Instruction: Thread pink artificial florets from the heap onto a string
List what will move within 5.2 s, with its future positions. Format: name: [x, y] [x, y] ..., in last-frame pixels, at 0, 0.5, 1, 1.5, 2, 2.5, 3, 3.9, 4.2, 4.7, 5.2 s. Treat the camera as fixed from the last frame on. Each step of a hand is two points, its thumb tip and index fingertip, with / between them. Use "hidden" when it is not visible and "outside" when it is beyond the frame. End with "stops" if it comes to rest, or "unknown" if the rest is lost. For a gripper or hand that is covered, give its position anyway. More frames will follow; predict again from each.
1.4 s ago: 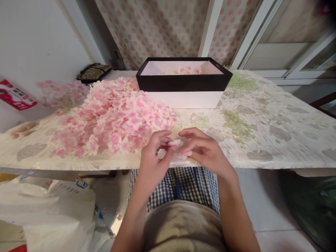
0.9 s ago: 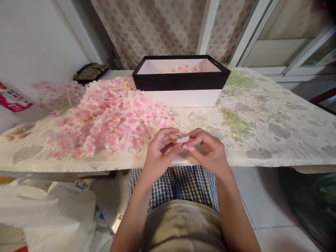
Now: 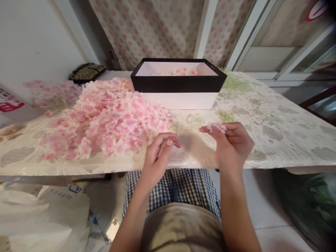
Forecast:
pink artificial floret on a thin stem: [217, 128] [177, 113] [188, 80] [185, 133] [186, 146] [181, 158] [190, 153] [190, 165] [190, 167] [189, 171] [182, 154]
left hand: [172, 139]/[178, 137] [174, 140]/[179, 141] [174, 141]/[180, 142] [168, 134]/[176, 140] [176, 142]/[176, 132] [173, 139]/[173, 135] [185, 153]/[186, 153] [187, 162]/[186, 168] [186, 163]/[186, 169] [186, 167]/[187, 174] [177, 136]/[185, 138]
right hand: [215, 127]/[220, 129] [175, 117]/[178, 114] [185, 83]/[188, 84] [186, 132]/[182, 131] [186, 144]/[185, 143] [186, 155]/[178, 158] [188, 152]/[188, 154] [189, 163]/[189, 166] [188, 166]/[190, 168] [185, 169]/[190, 171] [226, 133]/[224, 133]

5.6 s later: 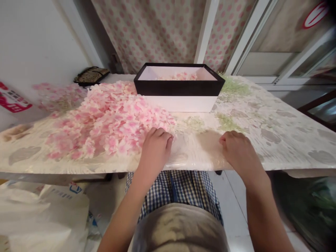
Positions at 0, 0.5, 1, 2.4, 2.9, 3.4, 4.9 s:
pink artificial floret on a thin stem: [177, 144] [172, 133] stops
pink artificial floret: hidden hidden [136, 130] [201, 140] [195, 145] [187, 153] [187, 160]
left hand: [171, 137]/[173, 142] [137, 140]/[143, 136] [143, 134]/[147, 137] [152, 140]/[153, 131] [154, 138]/[158, 141] [155, 144]/[157, 144] [181, 161]/[187, 164]
right hand: [227, 142]/[221, 145] [227, 138]/[217, 133] [197, 141]/[194, 139] [202, 138]/[202, 137] [195, 144]/[197, 144] [189, 151]/[185, 153] [189, 158]/[187, 159]

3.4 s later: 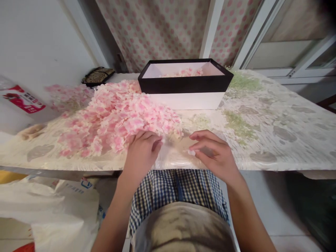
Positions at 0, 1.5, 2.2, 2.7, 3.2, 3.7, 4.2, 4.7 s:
pink artificial floret on a thin stem: [177, 131] [177, 131] [183, 133] [191, 158] [191, 158] [191, 165] [192, 169] [195, 149]
pink artificial floret: [192, 151] [192, 159] [206, 141] [204, 148] [205, 148] [202, 158] [200, 161] [196, 139]
left hand: [159, 142]/[162, 143] [186, 159]/[193, 162] [175, 137]/[178, 141] [192, 147]/[195, 146] [189, 149]/[192, 150] [192, 152]/[196, 154] [193, 156]/[195, 161] [188, 139]/[193, 142]
right hand: [194, 150]/[190, 152] [194, 157]/[193, 158] [205, 141]/[208, 142] [203, 149]/[207, 148] [202, 149]/[206, 147] [200, 156]/[201, 158] [198, 157]/[199, 161] [217, 136]/[215, 131]

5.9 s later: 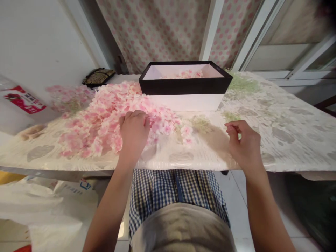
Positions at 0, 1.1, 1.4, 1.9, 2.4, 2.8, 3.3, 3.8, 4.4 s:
pink artificial floret: hidden [182, 138] [180, 142] [184, 144] [190, 149] [206, 139] [204, 164] [185, 161] [186, 158]
left hand: [147, 119]/[150, 120] [160, 136]/[166, 129] [181, 143]/[181, 146] [182, 147]/[184, 146] [174, 147]/[179, 140] [161, 138]/[162, 141] [176, 151]/[175, 153] [182, 162]/[184, 154] [182, 163]/[182, 151]
right hand: [230, 129]/[225, 127] [187, 141]/[188, 141] [185, 146]/[185, 147] [185, 149]/[187, 151] [193, 148]/[192, 150] [204, 140]/[207, 139] [199, 163]/[204, 164] [191, 164]/[190, 166] [188, 165]/[190, 165]

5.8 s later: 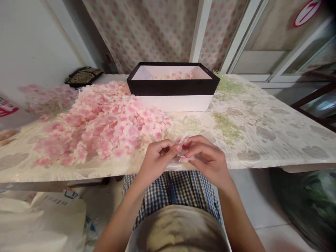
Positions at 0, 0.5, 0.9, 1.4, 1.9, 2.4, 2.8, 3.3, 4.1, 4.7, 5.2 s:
pink artificial floret on a thin stem: [181, 143] [179, 150] [181, 153] [185, 154] [176, 66] hidden hidden hidden hidden hidden hidden
pink artificial floret: [184, 141] [180, 146] [182, 148] [183, 148] [176, 66] hidden hidden hidden hidden hidden hidden
pink artificial floret: [184, 158] [183, 159] [183, 161] [186, 158] [183, 61] hidden hidden hidden hidden hidden hidden
pink artificial floret: hidden hidden hidden hidden hidden hidden hidden [166, 142] [168, 144] [169, 143] [174, 147]
left hand: [183, 146]/[178, 158] [184, 147]/[174, 160] [185, 151]/[176, 162] [184, 155]/[181, 158] [179, 151]/[178, 154] [143, 124]/[149, 117] [144, 115]/[147, 120] [169, 137]/[168, 147] [169, 144]/[170, 151] [169, 144]/[170, 151] [174, 147]/[175, 154]
right hand: [187, 157]/[186, 159] [184, 157]/[181, 160] [184, 155]/[181, 161] [186, 155]/[185, 161] [192, 67]/[190, 48] [226, 136]/[225, 133] [226, 133]/[226, 137] [220, 128]/[218, 128] [229, 132]/[231, 129] [230, 131]/[226, 129] [184, 151]/[180, 153]

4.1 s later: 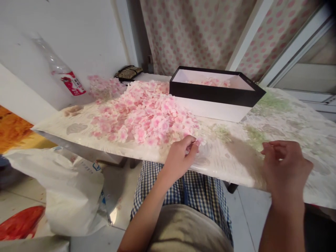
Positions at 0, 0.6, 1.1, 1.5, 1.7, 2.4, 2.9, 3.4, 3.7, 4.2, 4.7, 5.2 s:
pink artificial floret: [197, 143] [198, 142] [205, 146] [206, 149] [207, 149] [210, 146] [204, 153] [205, 146] [207, 149] [254, 145] [251, 146] [242, 146]
pale floret with pink center: hidden hidden hidden hidden hidden hidden hidden hidden hidden [201, 138] [207, 139] [229, 152]
left hand: [198, 143]/[198, 150] [199, 143]/[198, 150] [204, 147]/[203, 154] [202, 151]/[207, 155] [201, 152]/[209, 155] [173, 126]/[178, 119] [199, 142]/[201, 141] [199, 149]/[209, 147] [202, 153]/[210, 150] [185, 130]/[191, 127] [204, 125]/[208, 130] [211, 123]/[215, 126]
right hand: [265, 147]/[269, 145] [267, 147]/[261, 143] [215, 153]/[212, 153] [207, 153]/[209, 157] [207, 152]/[210, 158] [210, 146]/[210, 145] [207, 152]/[205, 153] [207, 152]/[207, 153] [208, 149]/[207, 146] [249, 141]/[254, 145] [247, 144]/[252, 146] [240, 145]/[242, 145]

